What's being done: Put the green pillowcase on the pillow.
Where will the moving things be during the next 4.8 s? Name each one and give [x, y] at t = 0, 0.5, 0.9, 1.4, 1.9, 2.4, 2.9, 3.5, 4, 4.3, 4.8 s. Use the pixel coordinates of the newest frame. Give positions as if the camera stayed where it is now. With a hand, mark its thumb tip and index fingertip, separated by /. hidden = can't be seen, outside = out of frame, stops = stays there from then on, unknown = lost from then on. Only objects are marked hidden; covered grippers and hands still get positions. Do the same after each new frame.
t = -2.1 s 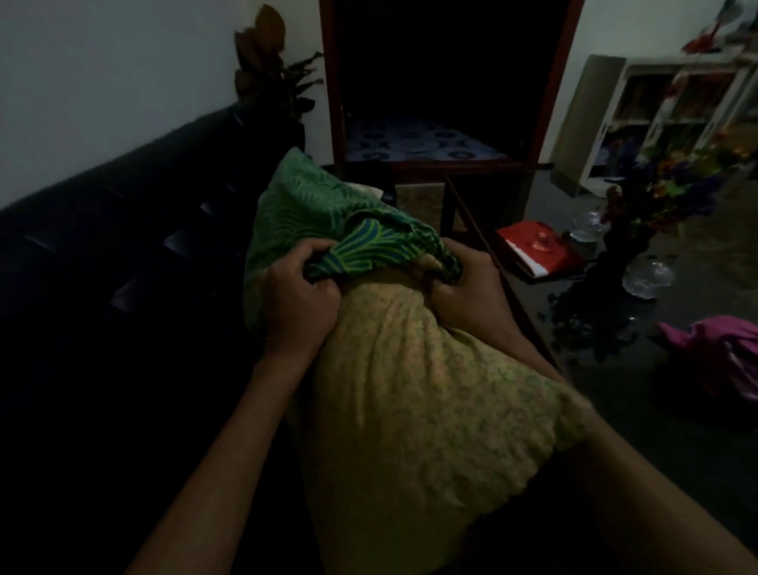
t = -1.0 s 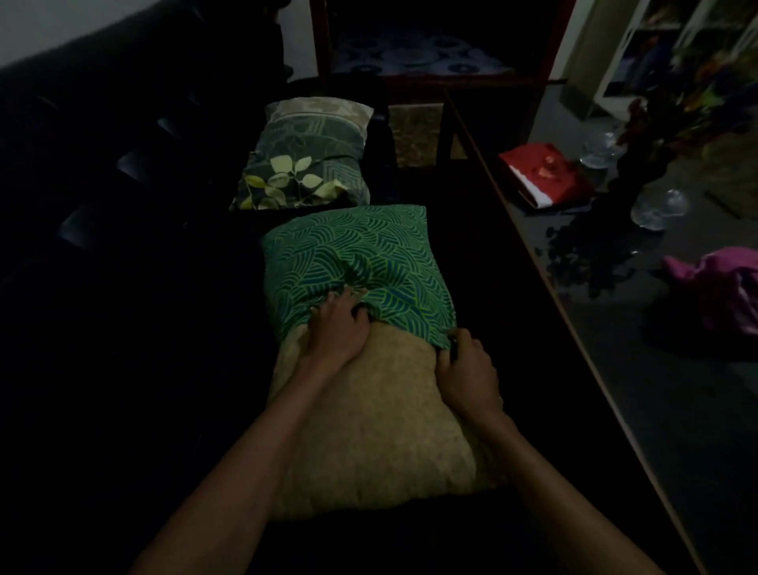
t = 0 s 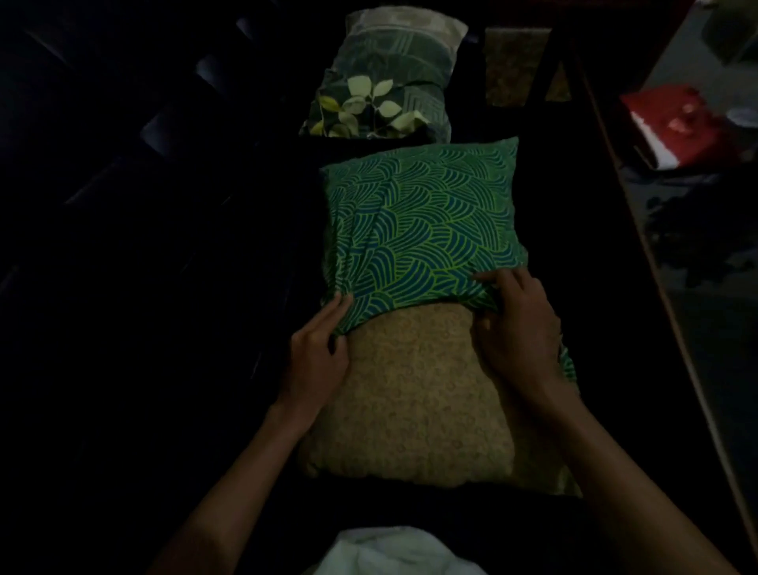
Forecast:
green patterned pillowcase: [420, 231] [423, 243] [422, 246] [425, 237] [430, 245] [424, 267] [429, 220] [426, 211] [446, 346] [444, 353] [460, 369]
yellow floral pillow: [420, 368] [420, 368] [420, 368] [431, 373] [438, 391] [434, 424] [425, 346] [440, 328] [450, 255] [452, 245] [455, 253]
left hand: [332, 340]/[345, 295] [310, 340]/[322, 315] [324, 345]/[331, 338] [325, 315]/[329, 308] [309, 312]/[311, 325] [329, 388]/[325, 369] [321, 282]/[319, 265] [419, 322]/[433, 290] [425, 168]/[427, 185] [432, 151]/[430, 170] [443, 162]/[442, 177]
right hand: [479, 313]/[478, 277] [484, 321]/[495, 324] [489, 320]/[514, 330] [540, 312]/[548, 308] [569, 323]/[585, 305] [557, 350]/[563, 343] [537, 288]/[538, 285] [537, 320]/[542, 297] [503, 342]/[541, 306] [499, 360]/[543, 302] [481, 406]/[499, 413]

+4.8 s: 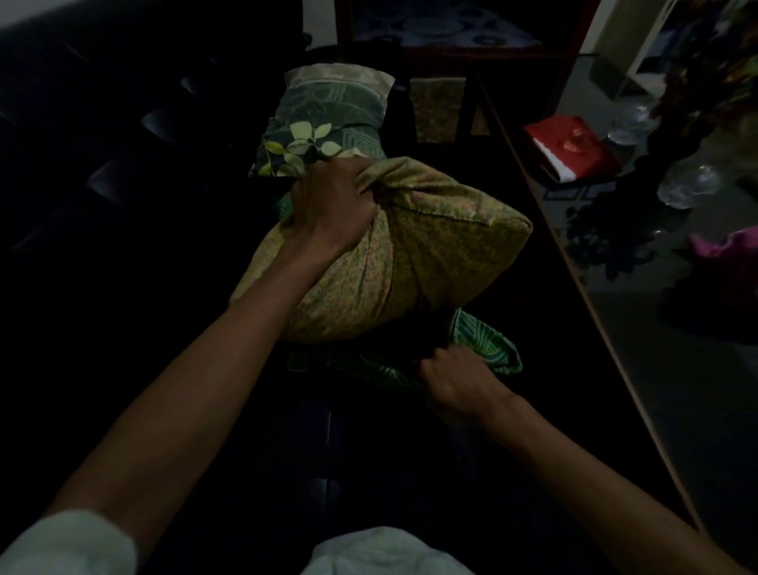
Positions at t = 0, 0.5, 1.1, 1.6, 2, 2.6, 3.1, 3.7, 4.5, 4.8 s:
green patterned pillowcase: [409, 362] [364, 208] [371, 215] [389, 231] [387, 239] [382, 239] [370, 250] [407, 200] [353, 356] [288, 233]
yellow floral pillow: [381, 253] [375, 303] [378, 321] [373, 334] [382, 353] [368, 347] [374, 347] [420, 290] [345, 256] [316, 320]
left hand: [365, 181]/[366, 194] [352, 261]/[361, 240] [424, 304]/[445, 274] [428, 351]/[447, 313] [479, 366]/[467, 330] [446, 347]/[459, 328] [353, 417]/[313, 335] [391, 264]/[418, 216] [266, 267]/[290, 212] [325, 340]/[360, 283]
right hand: [430, 391]/[447, 396] [485, 385]/[468, 368] [503, 384]/[497, 361] [494, 405]/[495, 386] [509, 393]/[513, 378] [472, 352]/[458, 330] [469, 374]/[464, 364] [443, 448]/[464, 394] [389, 310]/[383, 300] [397, 393]/[392, 375]

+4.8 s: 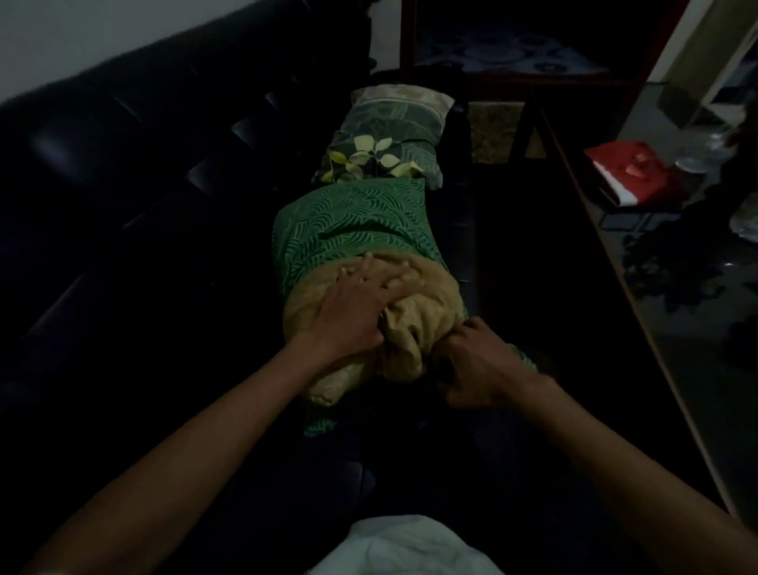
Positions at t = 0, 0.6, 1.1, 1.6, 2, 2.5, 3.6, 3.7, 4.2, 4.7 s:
green patterned pillowcase: [355, 228] [360, 242] [354, 241] [354, 235] [351, 244] [339, 256] [361, 274] [359, 276] [356, 285] [369, 279]
yellow floral pillow: [373, 308] [364, 310] [374, 310] [395, 307] [394, 308] [399, 296] [373, 302] [375, 305] [378, 338] [388, 299]
left hand: [379, 328]/[416, 278] [406, 327]/[428, 301] [324, 344]/[343, 293] [370, 298]/[375, 286] [378, 312]/[380, 287] [355, 331]/[361, 315] [351, 333]/[346, 344] [341, 340]/[340, 357] [338, 372]/[325, 391] [348, 299]/[346, 310]
right hand: [442, 386]/[438, 369] [414, 348]/[413, 342] [422, 351]/[419, 340] [395, 422]/[404, 391] [352, 418]/[362, 382] [329, 378]/[318, 349] [356, 324]/[378, 324] [363, 332]/[381, 327] [372, 402]/[417, 402] [402, 327]/[425, 334]

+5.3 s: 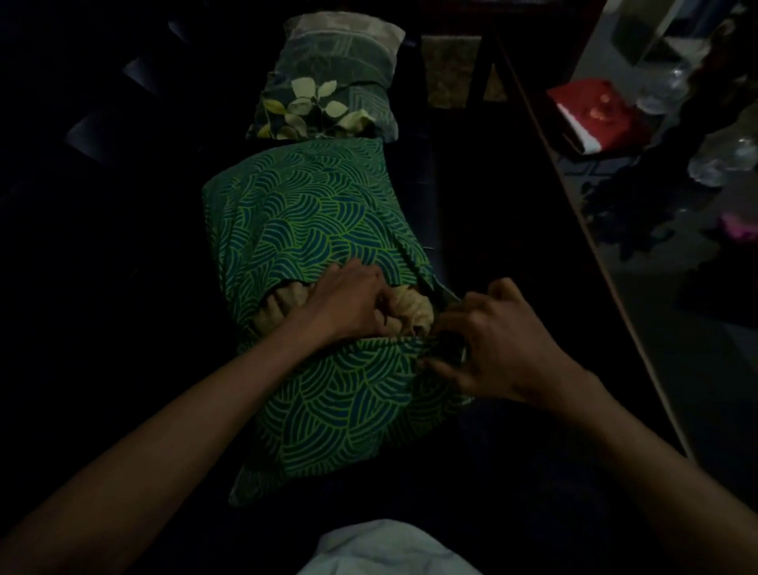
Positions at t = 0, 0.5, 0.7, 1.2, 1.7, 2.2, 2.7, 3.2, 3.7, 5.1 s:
green patterned pillowcase: [326, 255] [322, 295] [315, 276] [319, 286] [313, 285] [333, 286] [334, 297] [327, 288] [316, 286] [321, 283]
yellow floral pillow: [355, 308] [295, 286] [295, 286] [295, 286] [295, 286] [295, 286] [295, 286] hidden hidden hidden
left hand: [400, 326]/[392, 303] [282, 324]/[279, 346] [235, 294]/[228, 311] [263, 277]/[267, 288] [237, 267]/[215, 302] [331, 281]/[316, 249] [324, 285]/[328, 263] [312, 269]/[290, 280] [286, 255]/[276, 249] [342, 312]/[334, 318]
right hand: [419, 358]/[438, 339] [341, 283]/[355, 277] [320, 310]/[342, 300] [356, 258]/[377, 272] [345, 248]/[366, 243] [377, 301]/[388, 281] [385, 287]/[392, 284] [341, 252]/[352, 258] [328, 251]/[339, 231] [427, 337]/[444, 344]

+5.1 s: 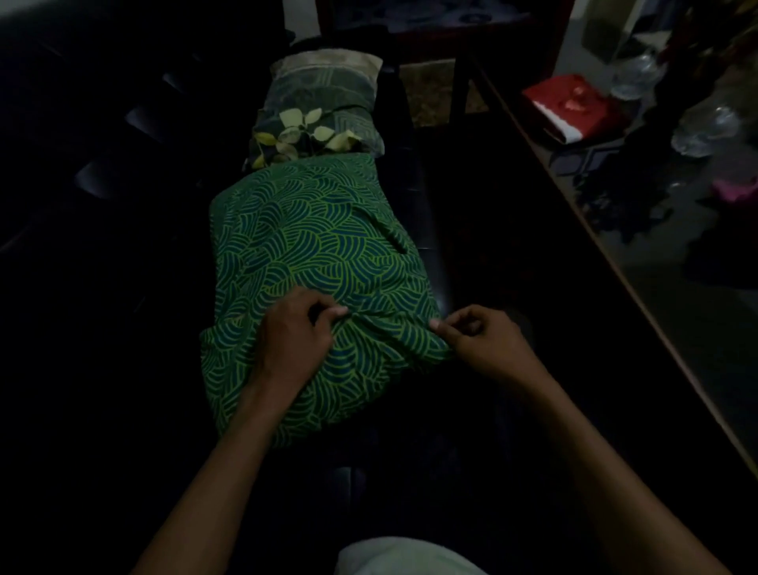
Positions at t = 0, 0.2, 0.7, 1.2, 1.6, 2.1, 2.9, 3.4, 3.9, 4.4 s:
green patterned pillowcase: [317, 282] [316, 287] [326, 296] [329, 303] [329, 301] [333, 263] [328, 265] [340, 262] [345, 304] [327, 298]
yellow floral pillow: hidden hidden hidden [313, 284] [313, 282] [326, 292] [338, 311] [313, 303] [319, 289] [324, 273]
left hand: [341, 309]/[334, 315] [366, 338]/[366, 327] [414, 376]/[407, 356] [427, 364]/[417, 340] [420, 339]/[408, 345] [410, 322]/[392, 330] [439, 373]/[409, 322] [410, 318]/[403, 290] [356, 284]/[356, 250] [420, 368]/[429, 350]
right hand: [427, 325]/[446, 331] [396, 350]/[428, 335] [462, 340]/[475, 318] [446, 356]/[458, 325] [470, 344]/[473, 331] [466, 348]/[483, 339] [442, 367]/[464, 341] [473, 362]/[472, 347] [483, 350]/[481, 335] [468, 337]/[461, 315]

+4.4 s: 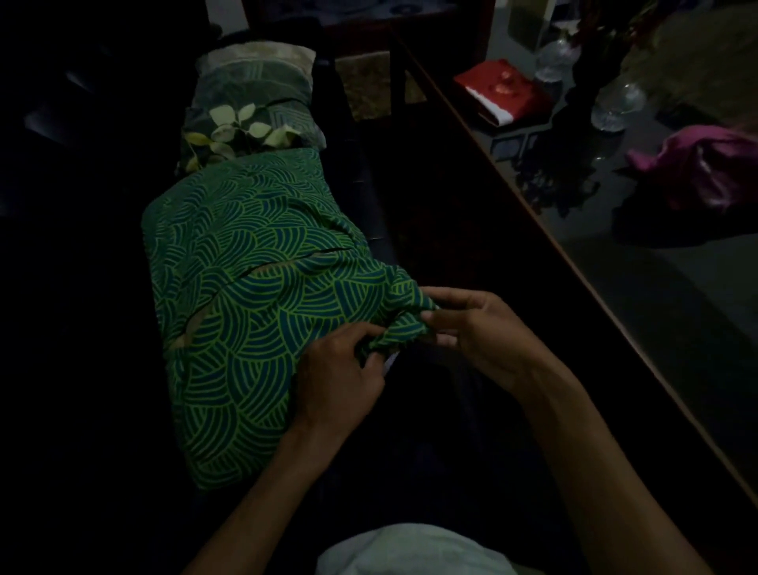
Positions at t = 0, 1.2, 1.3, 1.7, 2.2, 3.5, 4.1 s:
green patterned pillowcase: [272, 296] [287, 301] [287, 303] [284, 308] [283, 297] [258, 284] [268, 284]
yellow floral pillow: [267, 270] [297, 267] [299, 267] [276, 282] [276, 282] hidden hidden
left hand: [377, 355]/[383, 335] [312, 277]/[310, 255] [279, 283]/[263, 252] [257, 299]/[239, 265] [282, 289]/[265, 267] [192, 284]/[187, 307] [216, 316]/[195, 302]
right hand: [420, 318]/[412, 298] [442, 321]/[418, 301] [438, 293]/[408, 265] [296, 258]/[310, 232] [322, 254]/[321, 239] [280, 247]/[291, 253] [297, 262]/[311, 262]

